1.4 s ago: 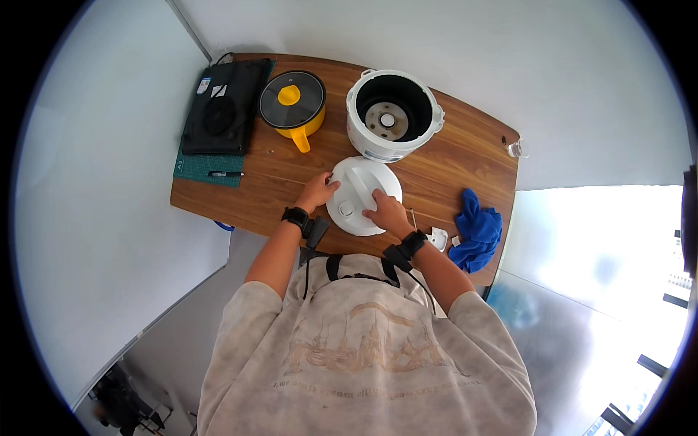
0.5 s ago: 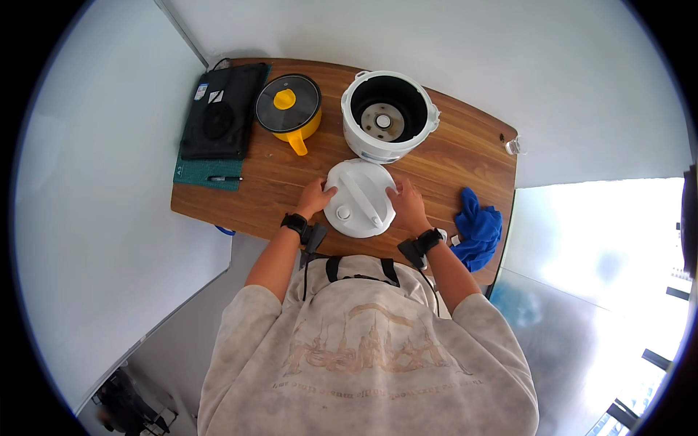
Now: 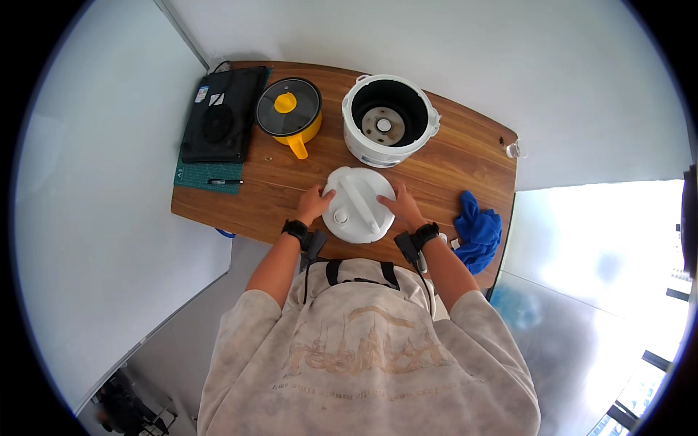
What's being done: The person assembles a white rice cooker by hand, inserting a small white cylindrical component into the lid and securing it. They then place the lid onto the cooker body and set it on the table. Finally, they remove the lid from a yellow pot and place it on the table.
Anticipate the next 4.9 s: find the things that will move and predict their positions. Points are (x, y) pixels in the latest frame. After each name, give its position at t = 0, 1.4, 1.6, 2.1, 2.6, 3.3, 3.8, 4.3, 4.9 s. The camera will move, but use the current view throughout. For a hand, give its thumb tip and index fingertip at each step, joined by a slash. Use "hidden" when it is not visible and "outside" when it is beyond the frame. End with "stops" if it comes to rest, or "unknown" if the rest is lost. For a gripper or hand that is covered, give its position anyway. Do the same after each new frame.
white rice cooker lid: (358, 205) (345, 210) (344, 206) (353, 198) (362, 151) (374, 119) (380, 103) (386, 106) (384, 109)
left hand: (335, 191)/(324, 192) (321, 210)/(315, 196) (314, 203)/(310, 188) (317, 183)/(317, 176) (320, 145)/(328, 141) (342, 118)/(332, 106) (360, 108)/(342, 99) (368, 112)/(349, 102) (376, 122)/(353, 118)
right hand: (377, 197)/(390, 186) (372, 216)/(383, 204) (373, 212)/(385, 195) (388, 189)/(396, 185) (416, 184)/(413, 164) (434, 150)/(434, 135) (429, 135)/(432, 126) (426, 135)/(433, 125) (424, 141)/(432, 131)

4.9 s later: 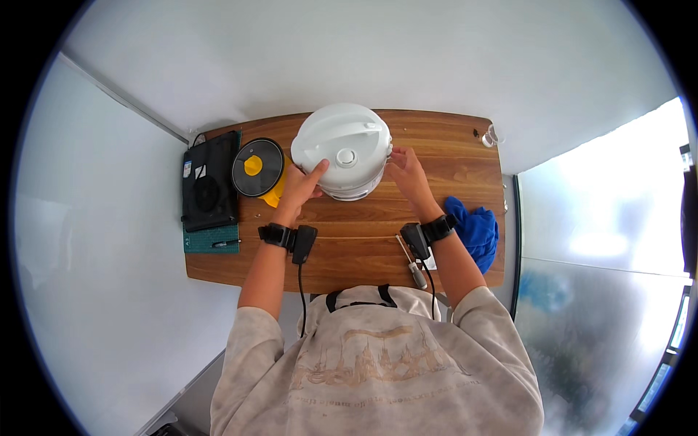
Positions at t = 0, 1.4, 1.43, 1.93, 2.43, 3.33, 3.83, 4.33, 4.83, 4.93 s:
white rice cooker lid: (341, 145) (347, 131) (348, 129) (352, 114) stops
white rice cooker body: (351, 183) (354, 167) (355, 166) (359, 150) stops
glass lid with yellow knob: (256, 167) (256, 167) (256, 167) (256, 167) (256, 167) (259, 167) (252, 160) (318, 223) (393, 204) (409, 198)
left hand: (331, 163)/(316, 162) (323, 160)/(318, 153) (324, 158)/(319, 151) (330, 145)/(322, 136) (256, 155)/(254, 149) (257, 171)/(254, 161) (250, 167)/(246, 156) (309, 246)/(306, 211) (298, 221)/(305, 218) (281, 219)/(289, 217)
right hand: (386, 164)/(393, 151) (379, 167)/(396, 142) (381, 165)/(398, 141) (386, 152)/(400, 132) (413, 185)/(421, 168) (419, 218)/(422, 208) (414, 221)/(416, 210) (368, 223)/(364, 210) (417, 215)/(416, 212) (426, 212)/(426, 209)

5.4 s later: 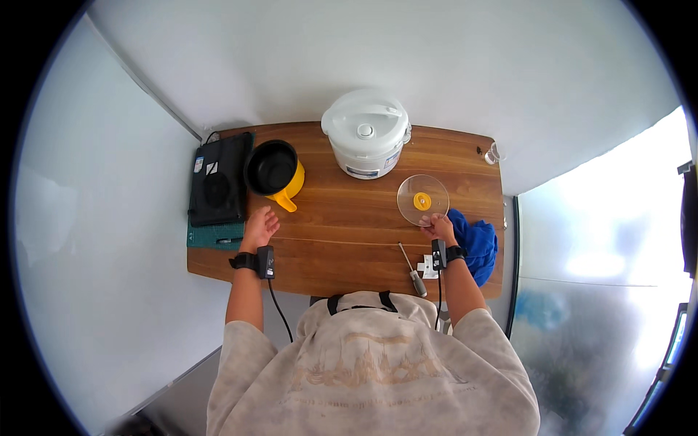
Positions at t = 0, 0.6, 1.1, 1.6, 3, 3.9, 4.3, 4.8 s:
yellow pot with handle: (275, 172) (275, 172) (272, 173) (298, 197) (348, 245) stops
gray-handled screwdriver: (413, 274) (413, 274) (413, 274) (413, 274) hidden (413, 272) (415, 268) (396, 246)
left hand: (266, 206)/(268, 207) (272, 198)/(276, 199) (279, 197)/(281, 196) (271, 204)/(281, 201) (309, 257)/(315, 249) (319, 238)/(319, 232) (343, 247)/(341, 239) (340, 249)/(341, 240)
right hand: (430, 215)/(430, 213) (430, 217)/(426, 217) (441, 234)/(443, 230) (424, 233)/(426, 221) (360, 236)/(370, 238) (416, 288)/(428, 286) (422, 282)/(431, 280) (414, 247)/(421, 238)

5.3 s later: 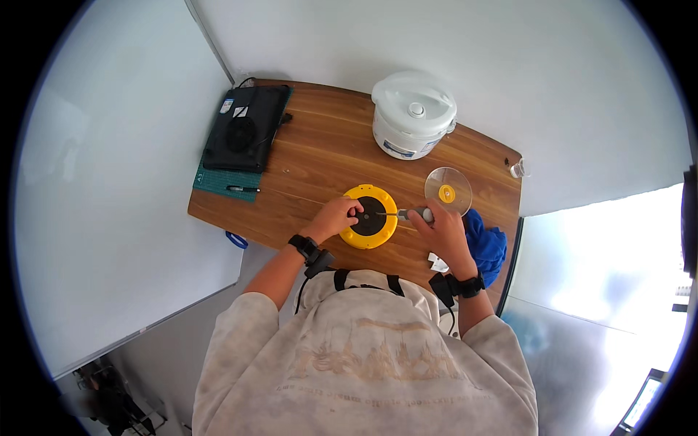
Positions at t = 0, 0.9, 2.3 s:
gray-handled screwdriver: (405, 215) (392, 211) (387, 203)
right hand: (411, 215)/(419, 210) (390, 212)/(401, 203) (378, 204)/(400, 200)

